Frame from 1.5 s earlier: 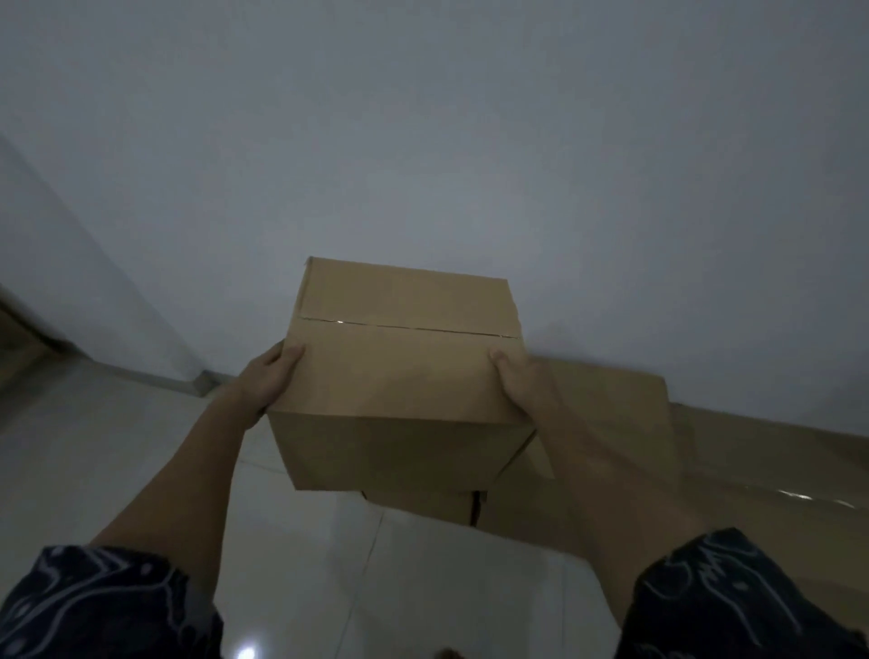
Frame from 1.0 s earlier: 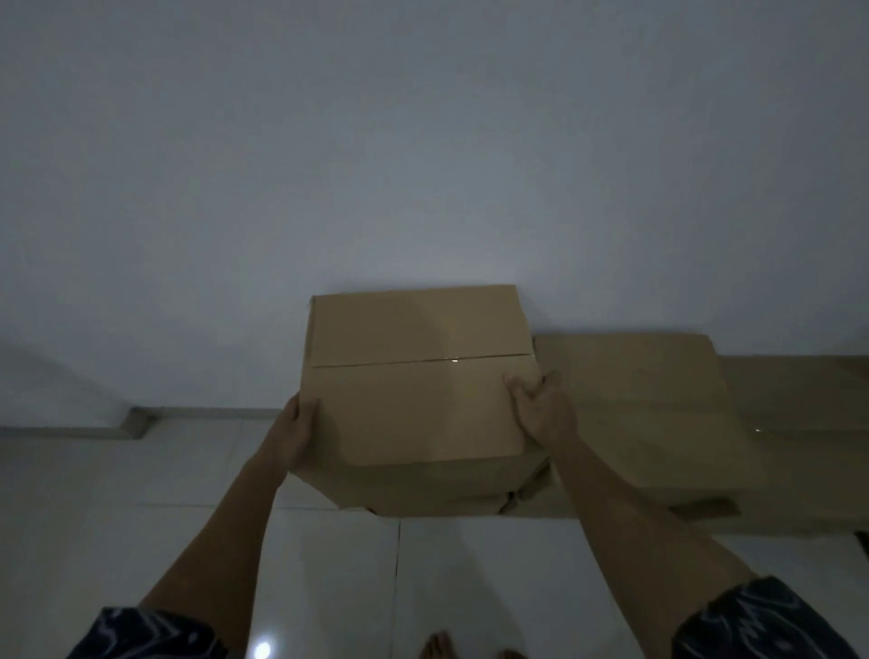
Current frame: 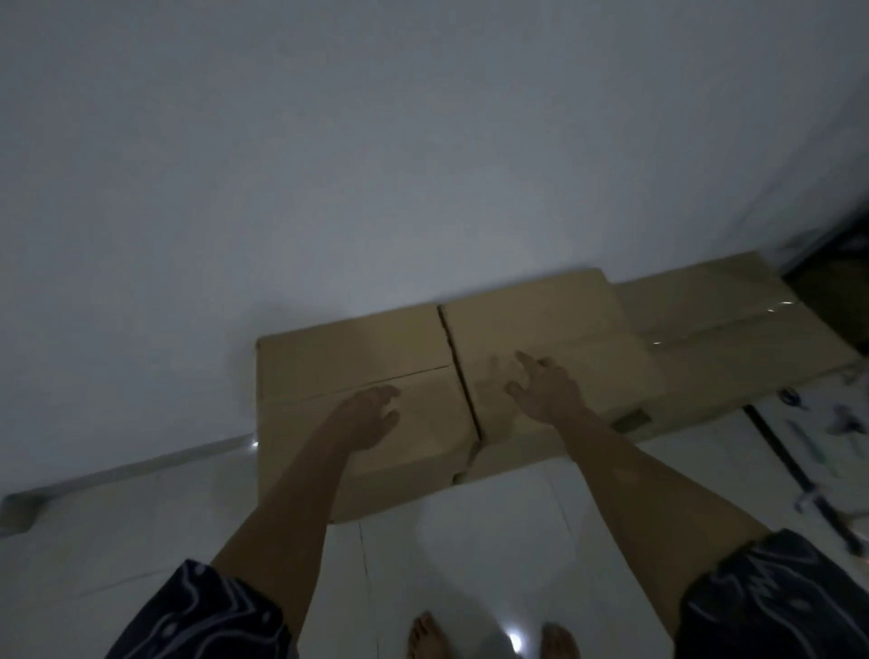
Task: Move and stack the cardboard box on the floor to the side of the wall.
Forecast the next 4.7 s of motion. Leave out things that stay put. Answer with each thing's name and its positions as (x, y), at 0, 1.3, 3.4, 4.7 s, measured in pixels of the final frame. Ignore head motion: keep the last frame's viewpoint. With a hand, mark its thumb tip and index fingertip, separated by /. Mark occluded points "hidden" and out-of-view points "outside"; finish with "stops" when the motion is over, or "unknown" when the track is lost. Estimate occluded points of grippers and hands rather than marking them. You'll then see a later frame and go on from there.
taped cardboard box with printed side: hidden outside outside (850, 385)
left hand: (396, 412)/(395, 394) outside outside outside
right hand: (508, 383)/(521, 352) outside outside outside

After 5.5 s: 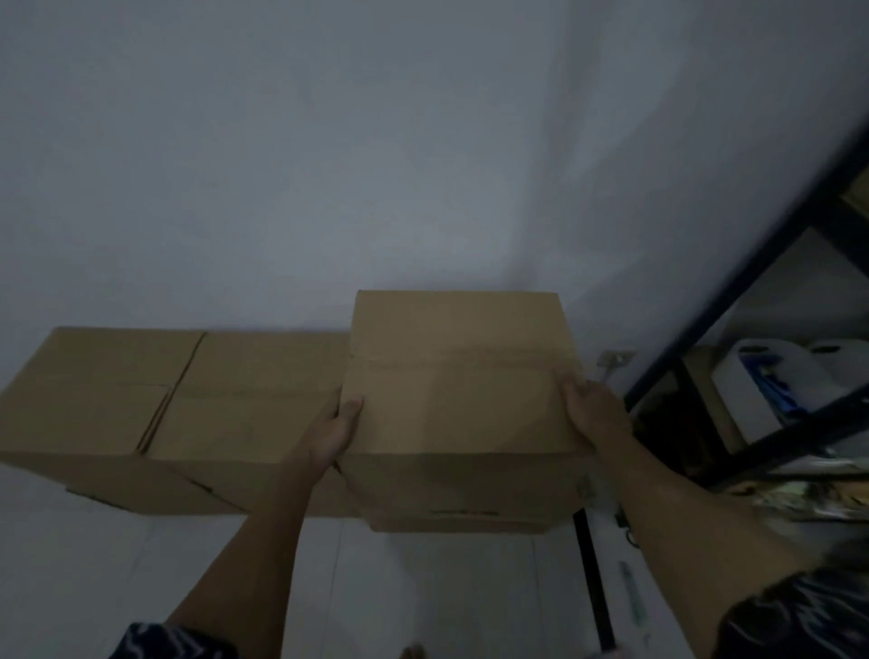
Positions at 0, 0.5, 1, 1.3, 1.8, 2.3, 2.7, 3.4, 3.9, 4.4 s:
taped cardboard box with printed side: (462, 401) (474, 382) (432, 378) (433, 382) (439, 391) stops
left hand: (363, 393)/(362, 389) (381, 375)/(378, 370) (342, 373)/(337, 366) (358, 378)/(348, 360) (652, 446)/(649, 415) outside outside outside outside outside
right hand: (565, 369)/(577, 390) (572, 359)/(577, 376) (526, 370)/(533, 373) (538, 379)/(550, 371) (809, 474)/(824, 464) outside outside outside outside outside

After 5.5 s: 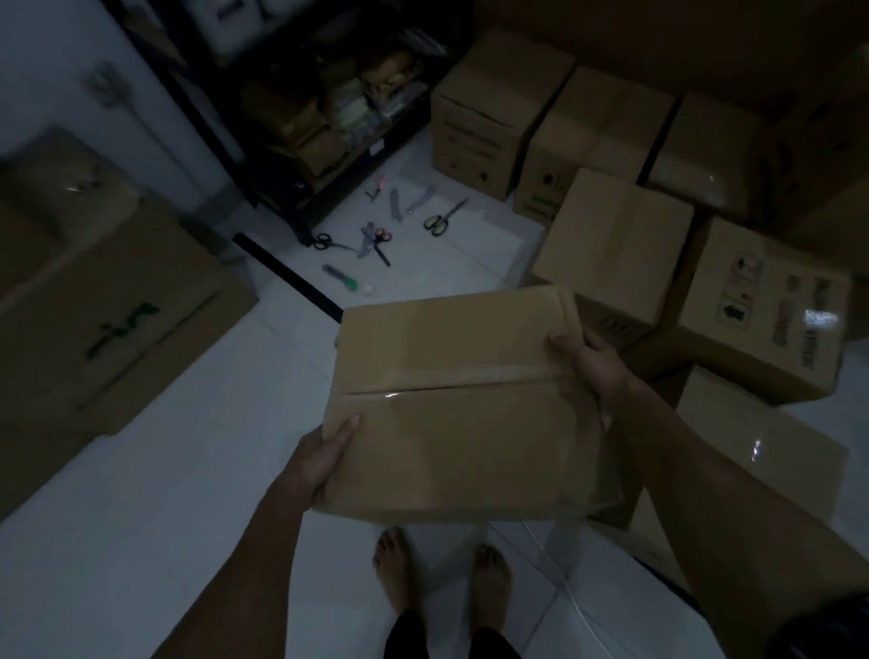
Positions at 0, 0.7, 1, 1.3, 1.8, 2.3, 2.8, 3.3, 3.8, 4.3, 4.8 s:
cardboard box with shiny taped seam: (462, 408) outside outside outside outside outside outside outside stops
left hand: (361, 414)/(357, 420) outside unknown
right hand: (549, 327)/(558, 326) outside outside outside outside outside outside outside outside (384, 459)/(462, 405) (605, 262)/(637, 243)

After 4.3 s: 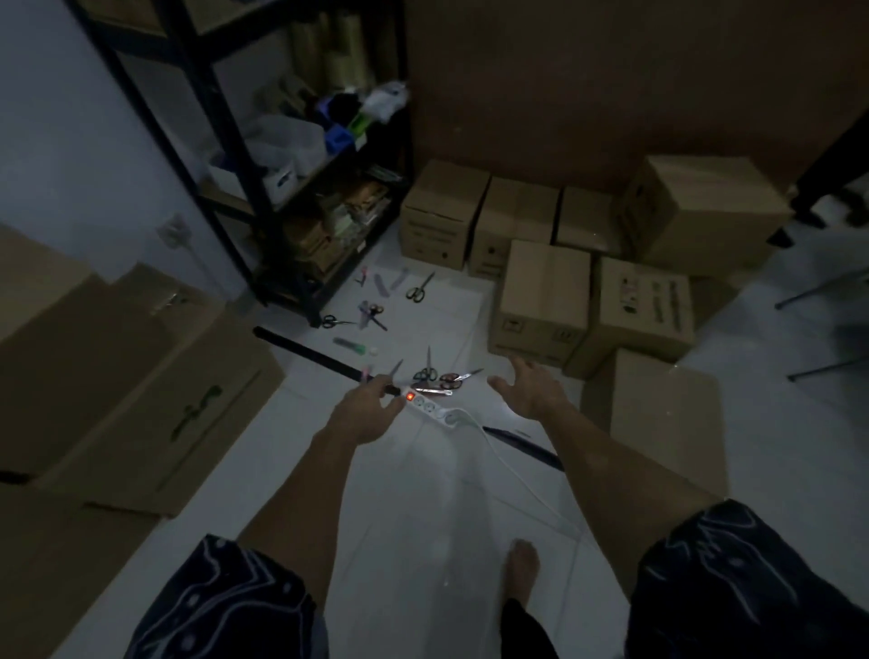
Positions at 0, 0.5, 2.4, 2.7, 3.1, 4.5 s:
taped cardboard box with handling symbols: (543, 299) (543, 299) (487, 306) (433, 313) (325, 384) outside
left hand: (406, 398)/(393, 381) (498, 300)/(482, 301) (476, 262)/(463, 288) (418, 282)/(403, 309) (247, 383)/(239, 429) unknown
right hand: (490, 375)/(512, 354) (554, 285)/(565, 275) (514, 226)/(526, 223) (462, 210)/(474, 216) (338, 244)/(352, 242) outside

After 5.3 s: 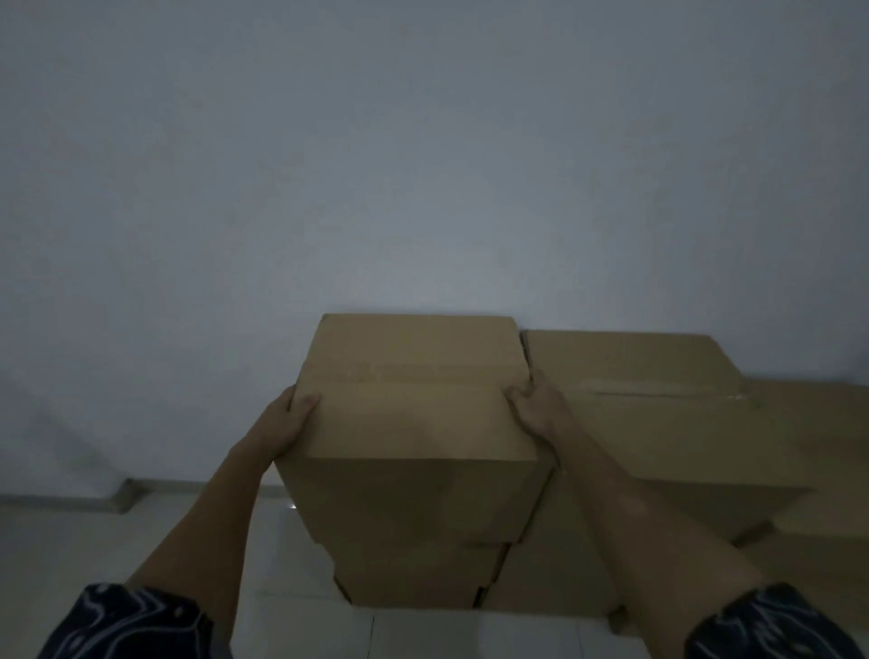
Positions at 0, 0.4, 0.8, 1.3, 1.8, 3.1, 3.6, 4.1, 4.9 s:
taped cardboard box with handling symbols: (414, 421) (419, 422) (431, 432) stops
left hand: (317, 389)/(309, 387) (334, 398)/(315, 389) (489, 418)/(490, 400) outside outside unknown
right hand: (506, 386)/(520, 379) (499, 387)/(514, 372) (598, 424)/(619, 404) outside outside unknown

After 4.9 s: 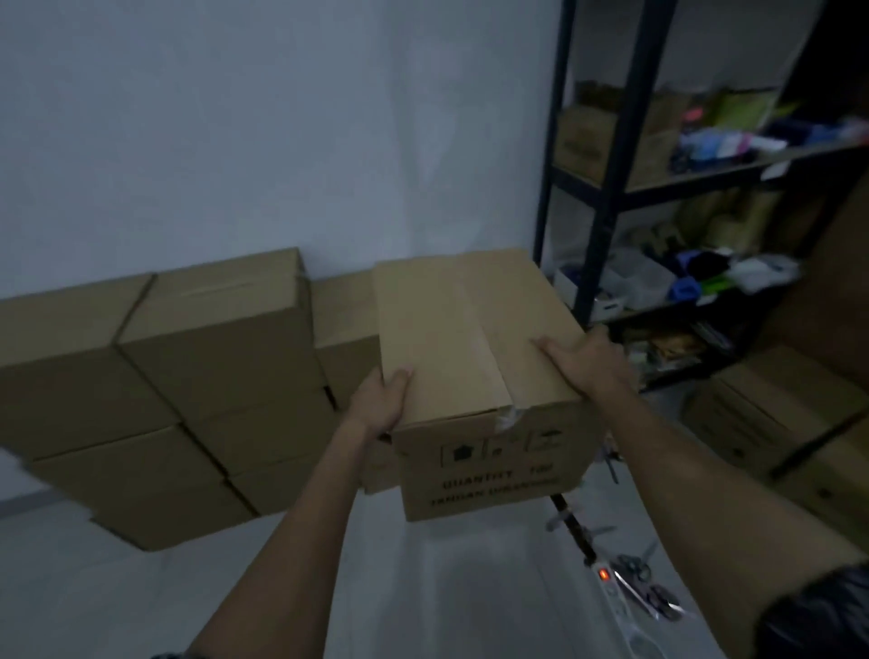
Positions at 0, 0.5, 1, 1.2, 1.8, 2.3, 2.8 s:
cardboard box with printed quantity label: (482, 378) (417, 259) (415, 229) (409, 233) (387, 227) (363, 212) (368, 221)
left hand: (411, 360)/(397, 371) (366, 278)/(353, 292) (374, 226)/(319, 224) (389, 223)/(364, 214) (386, 248)/(362, 216) (361, 226)/(337, 205) (385, 207)/(374, 200)
right hand: (535, 333)/(590, 336) (449, 225)/(484, 226) (444, 200)/(495, 180) (438, 214)/(479, 193) (431, 193)/(459, 181) (412, 195)/(432, 182) (451, 191)/(470, 189)

